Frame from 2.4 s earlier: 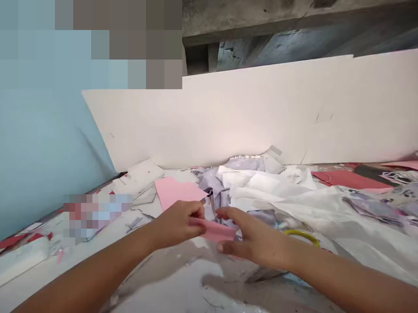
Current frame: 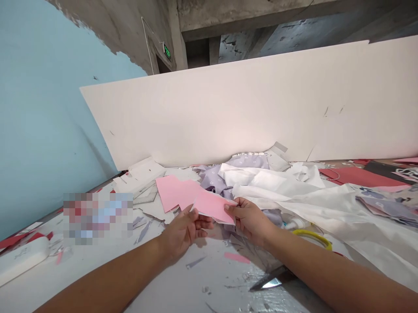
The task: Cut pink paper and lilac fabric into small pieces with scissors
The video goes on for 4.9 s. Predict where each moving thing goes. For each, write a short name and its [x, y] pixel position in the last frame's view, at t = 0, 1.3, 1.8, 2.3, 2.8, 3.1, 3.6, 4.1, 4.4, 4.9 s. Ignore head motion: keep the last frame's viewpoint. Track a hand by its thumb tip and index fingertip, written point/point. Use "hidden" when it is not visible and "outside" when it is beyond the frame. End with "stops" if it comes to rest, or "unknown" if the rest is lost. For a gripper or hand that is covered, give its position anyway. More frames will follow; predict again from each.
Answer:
small pink paper rectangle: [214, 207] [212, 222] [209, 217] [205, 215] [199, 195] [194, 168] [202, 162] [204, 162] [204, 162] [214, 164]
red and yellow scissors: [287, 272] [287, 272] [296, 268] [301, 245] [252, 213] [241, 200] [237, 191] [240, 195] [238, 194] [245, 194]
small pale lilac fabric piece: [214, 220] [208, 201] [218, 211] [212, 204] [210, 188] [203, 166] [202, 149] [206, 151] hidden hidden
left hand: [198, 206]/[206, 211] [214, 219]/[216, 212] [210, 213]/[210, 208] [205, 210]/[204, 208] [198, 191]/[196, 191] [194, 165]/[191, 165] [202, 160]/[199, 164] [204, 161]/[202, 164] [203, 161]/[200, 165] [213, 163]/[211, 164]
right hand: [225, 205]/[236, 207] [224, 208]/[223, 208] [343, 263]/[319, 262] [319, 260]/[329, 264] [250, 228]/[253, 232] [235, 203]/[245, 216] [240, 190]/[236, 207] [239, 189]/[236, 208] [237, 192]/[236, 209] [244, 193]/[246, 213]

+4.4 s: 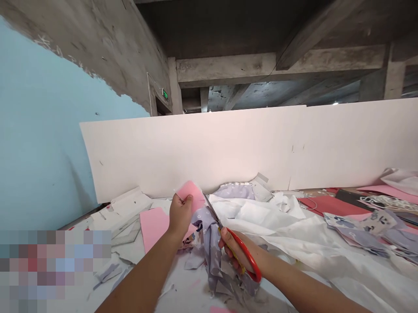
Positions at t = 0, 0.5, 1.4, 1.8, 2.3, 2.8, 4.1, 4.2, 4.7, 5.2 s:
small pink paper rectangle: [191, 196] [201, 198] [204, 198] [203, 197] [207, 200] [206, 200] [203, 199] [202, 199] [203, 199] [206, 201]
red and yellow scissors: [222, 230] [228, 230] [232, 232] [232, 235] [232, 235] [231, 235] [230, 237] [230, 237] [230, 238] [233, 235]
left hand: [191, 195]/[188, 199] [200, 197]/[198, 197] [203, 198]/[202, 198] [201, 196]/[199, 199] [205, 197]/[201, 202] [205, 197]/[201, 202] [203, 197]/[201, 197] stops
right hand: [221, 228]/[222, 247] [228, 228]/[231, 251] [233, 233]/[230, 255] [231, 236]/[230, 261] [235, 234]/[230, 258] [232, 234]/[237, 260] unknown

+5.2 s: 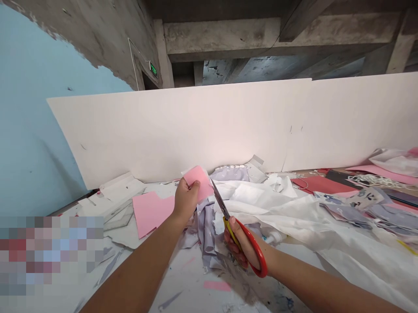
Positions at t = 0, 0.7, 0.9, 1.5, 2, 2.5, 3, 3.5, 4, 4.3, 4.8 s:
small pink paper rectangle: [199, 183] [201, 184] [201, 184] [202, 185] [205, 187] [205, 186] [204, 186] [200, 184] [201, 184] [203, 186] [209, 188]
left hand: [197, 182]/[196, 180] [199, 182]/[198, 182] [199, 183]/[198, 181] [201, 184]/[200, 180] [204, 185]/[203, 183] [202, 183]/[201, 180] [203, 184]/[201, 180] [199, 182]/[198, 179] [200, 183]/[197, 180] [202, 184]/[200, 180] [207, 186]/[206, 181]
right hand: [229, 219]/[229, 241] [227, 217]/[227, 241] [228, 218]/[228, 241] [228, 217]/[228, 240] [229, 217]/[228, 240] [229, 217]/[231, 241] [227, 219]/[232, 243] [226, 217]/[231, 242] [229, 218]/[228, 241] [233, 214]/[227, 239] [236, 212]/[227, 235]

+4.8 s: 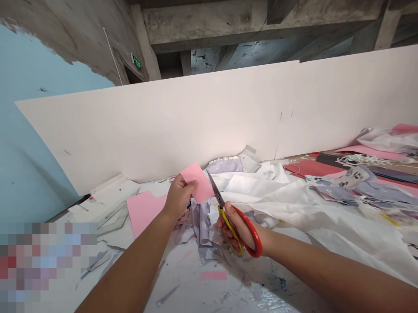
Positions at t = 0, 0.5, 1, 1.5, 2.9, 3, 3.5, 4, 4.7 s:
small pink paper rectangle: [198, 183] [200, 184] [200, 184] [199, 184] [194, 226] [194, 229] [191, 239] stops
red and yellow scissors: [221, 204] [222, 203] [222, 203] [222, 203] [252, 178] [251, 175] [247, 175] [242, 178] [225, 199]
small pale lilac fabric piece: hidden hidden hidden hidden [227, 211] [227, 211] [222, 208] [217, 198] [200, 188]
right hand: [226, 204]/[220, 227] [227, 204]/[220, 226] [225, 204]/[223, 227] [224, 207]/[227, 230] [233, 194]/[244, 193] [233, 193]/[244, 190] [229, 198]/[239, 193] [230, 188]/[233, 194] [226, 204]/[226, 217]

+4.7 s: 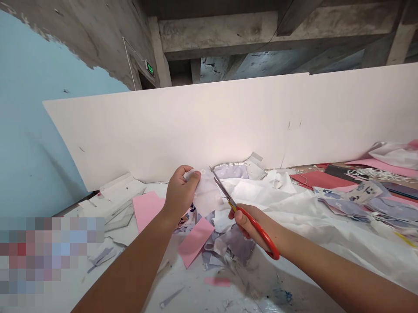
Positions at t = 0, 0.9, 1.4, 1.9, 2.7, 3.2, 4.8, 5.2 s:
right hand: [234, 209]/[232, 223] [233, 209]/[233, 226] [233, 208]/[237, 228] [230, 209]/[243, 227] [232, 208]/[235, 226] [236, 214]/[229, 226] [235, 208]/[235, 231] [233, 209]/[238, 233]

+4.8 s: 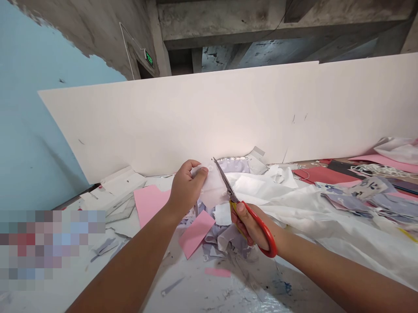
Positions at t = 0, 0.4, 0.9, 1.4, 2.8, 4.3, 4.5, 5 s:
red and yellow scissors: [233, 198] [233, 199] [241, 188] [252, 179] [235, 197] [225, 210] stops
small pale lilac fabric piece: [211, 184] [211, 185] [210, 184] [226, 224] [198, 199] [196, 207] stops
left hand: [206, 169]/[202, 171] [206, 169]/[202, 171] [205, 168]/[201, 171] [233, 208]/[229, 200] [206, 183]/[199, 194] [208, 184]/[208, 190] [209, 184]/[209, 189] [204, 190]/[209, 195]
right hand: [237, 202]/[236, 224] [235, 203]/[239, 227] [237, 194]/[237, 210] [237, 201]/[248, 198] [239, 209]/[231, 215] [226, 221]/[235, 239] stops

